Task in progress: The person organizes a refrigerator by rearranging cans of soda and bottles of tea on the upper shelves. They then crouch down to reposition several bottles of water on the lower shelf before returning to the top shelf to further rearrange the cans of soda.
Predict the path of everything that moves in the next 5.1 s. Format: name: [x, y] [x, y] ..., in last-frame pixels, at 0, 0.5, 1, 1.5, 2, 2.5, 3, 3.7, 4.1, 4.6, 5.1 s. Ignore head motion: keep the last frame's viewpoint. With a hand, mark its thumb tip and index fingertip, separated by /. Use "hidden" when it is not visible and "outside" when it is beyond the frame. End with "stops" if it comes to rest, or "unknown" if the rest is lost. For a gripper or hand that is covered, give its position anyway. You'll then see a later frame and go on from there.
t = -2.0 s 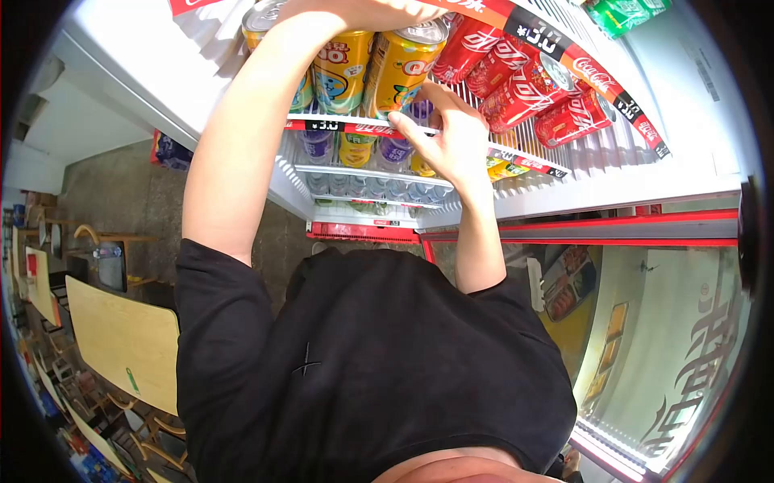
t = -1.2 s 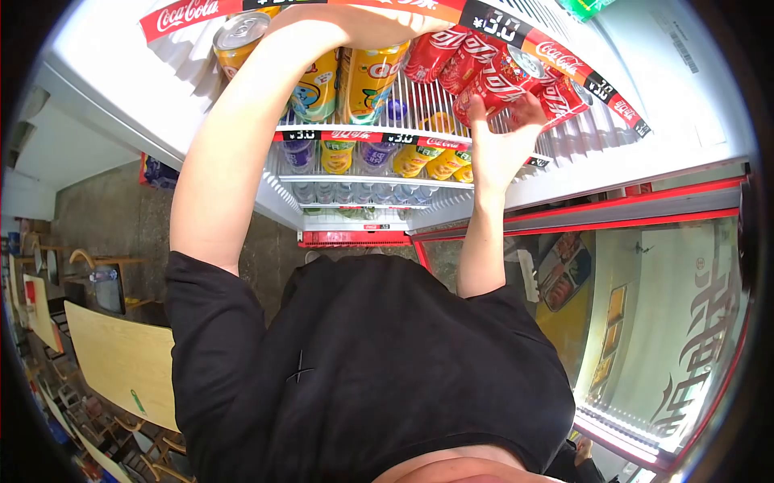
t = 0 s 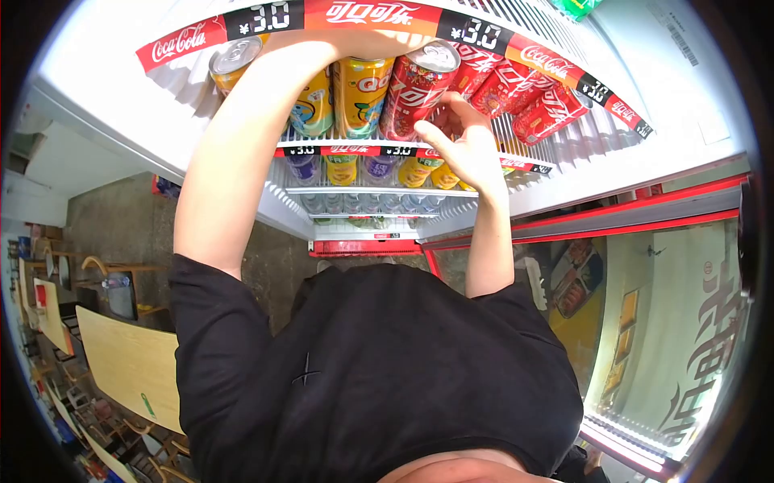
red Coca-Cola can: [421, 62] [421, 62] [421, 62] [421, 62] [421, 62] [421, 62] [421, 62] [421, 62] [469, 90] stops
left hand: [412, 39]/[420, 2] [423, 33]/[444, 12] [419, 42]/[442, 9] [433, 49]/[438, 7] [424, 38]/outside [476, 44]/[503, 12] [479, 46]/[500, 15] [458, 39]/[478, 6] [437, 36]/[455, 1] [426, 33]/outside [421, 29]/outside
right hand: [411, 128]/[430, 103] [461, 76]/[478, 81] [452, 78]/[473, 87] [452, 81]/[477, 87] [469, 79]/[491, 80] [478, 82]/[492, 69] [476, 82]/[488, 68] [459, 81]/[488, 70] [450, 81]/[489, 71] [442, 84]/[485, 73] [438, 92]/[491, 70]

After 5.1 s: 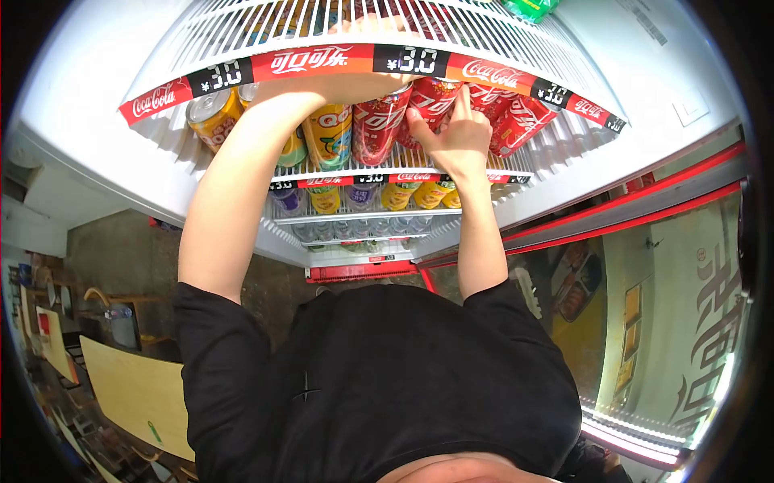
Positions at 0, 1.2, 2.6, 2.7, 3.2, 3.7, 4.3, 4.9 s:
left hand: [377, 58]/[388, 19] [361, 63]/[373, 26] [361, 60]/[360, 15] [362, 58]/[361, 13] [354, 62]/[350, 17] [449, 93]/[409, 71] [471, 108]/[426, 95] [464, 96]/[435, 83]
right hand: [404, 116]/[456, 87] [459, 119]/[444, 113] [463, 98]/[474, 89] [470, 98]/[468, 90] [461, 102]/[453, 96] [455, 108]/[443, 99] [480, 131]/[488, 129] [497, 126]/[533, 124]

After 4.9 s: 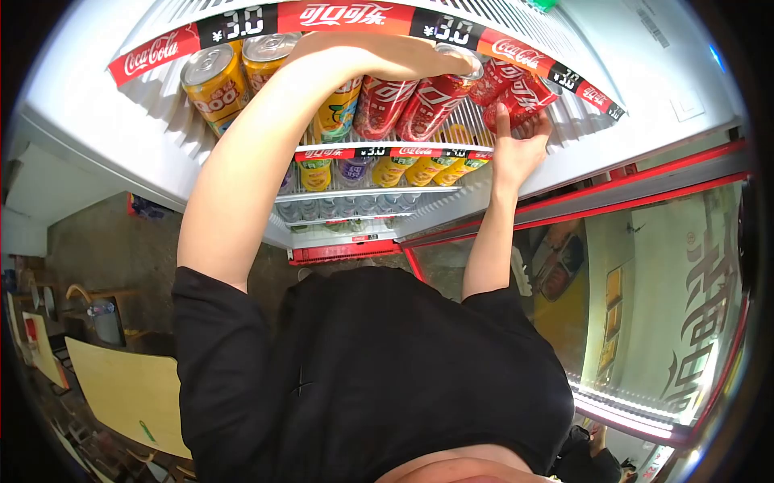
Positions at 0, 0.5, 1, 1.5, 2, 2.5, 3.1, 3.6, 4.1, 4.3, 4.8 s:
red Coca-Cola can: [521, 100] [500, 98] [479, 101] [478, 101] [478, 101] [476, 109] [476, 118] stops
yellow drink bottle: [450, 173] [450, 173] [450, 173] [450, 173] [450, 173] [450, 173] [450, 173] [450, 173] [464, 166] stops
left hand: [482, 72]/[444, 59] [479, 73]/[456, 38] [480, 75]/[448, 58] [477, 77]/[440, 52] [469, 71]/[432, 54] [474, 107]/[417, 76] [320, 239]/[315, 224] [322, 224]/[307, 206] [322, 216]/[299, 195] [323, 210]/[297, 187] [333, 199]/[304, 171]
right hand: [499, 105]/[533, 106] [478, 112]/[508, 101] [476, 117]/[485, 101] [524, 81]/[530, 74] [496, 91]/[484, 77] [494, 95]/[481, 85] [510, 93]/[493, 99] [518, 159]/[502, 170] [444, 176]/[468, 171] stops

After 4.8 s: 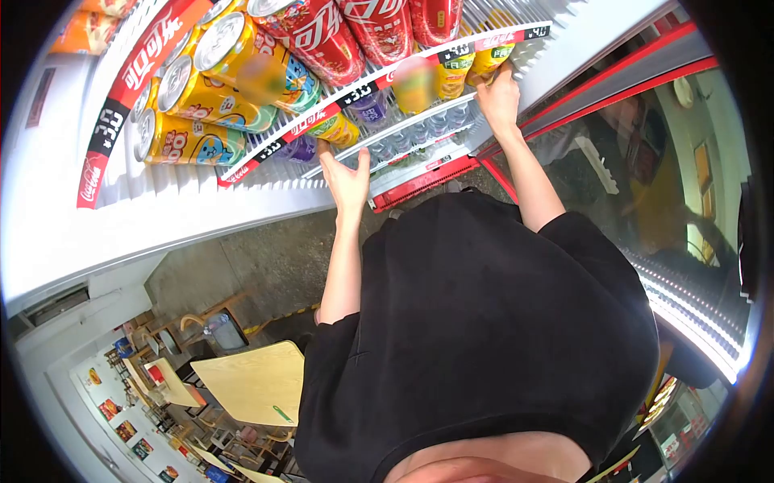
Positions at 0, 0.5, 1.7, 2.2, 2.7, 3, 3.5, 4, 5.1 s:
left hand: [364, 149]/[322, 136] [361, 129]/[322, 126] [359, 135]/[327, 129] [341, 184]/[313, 174] [312, 142]/[270, 152] [314, 152]/[277, 161] [317, 150]/[279, 161] [330, 169]/[302, 173] [412, 136]/[392, 110]
right hand: [473, 75]/[499, 65] [446, 90]/[473, 77] [413, 124]/[439, 97] [424, 122]/[431, 107] [425, 111]/[431, 106] stops

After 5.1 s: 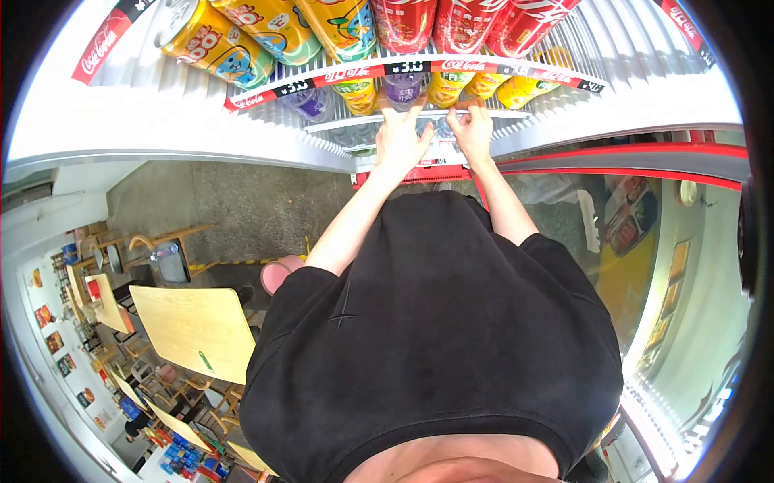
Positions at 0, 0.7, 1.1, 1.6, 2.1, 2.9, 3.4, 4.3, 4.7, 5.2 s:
left hand: [430, 128]/[422, 96] [389, 146]/[375, 124] [383, 116]/[345, 97] [383, 99]/[346, 89] stops
right hand: [450, 109]/[458, 109] [451, 109]/[460, 109] [450, 111]/[459, 110] [451, 110]/[459, 110] [452, 114]/[458, 112] [467, 84]/[506, 75] [464, 94]/[499, 84] [500, 90]/[534, 87] stops

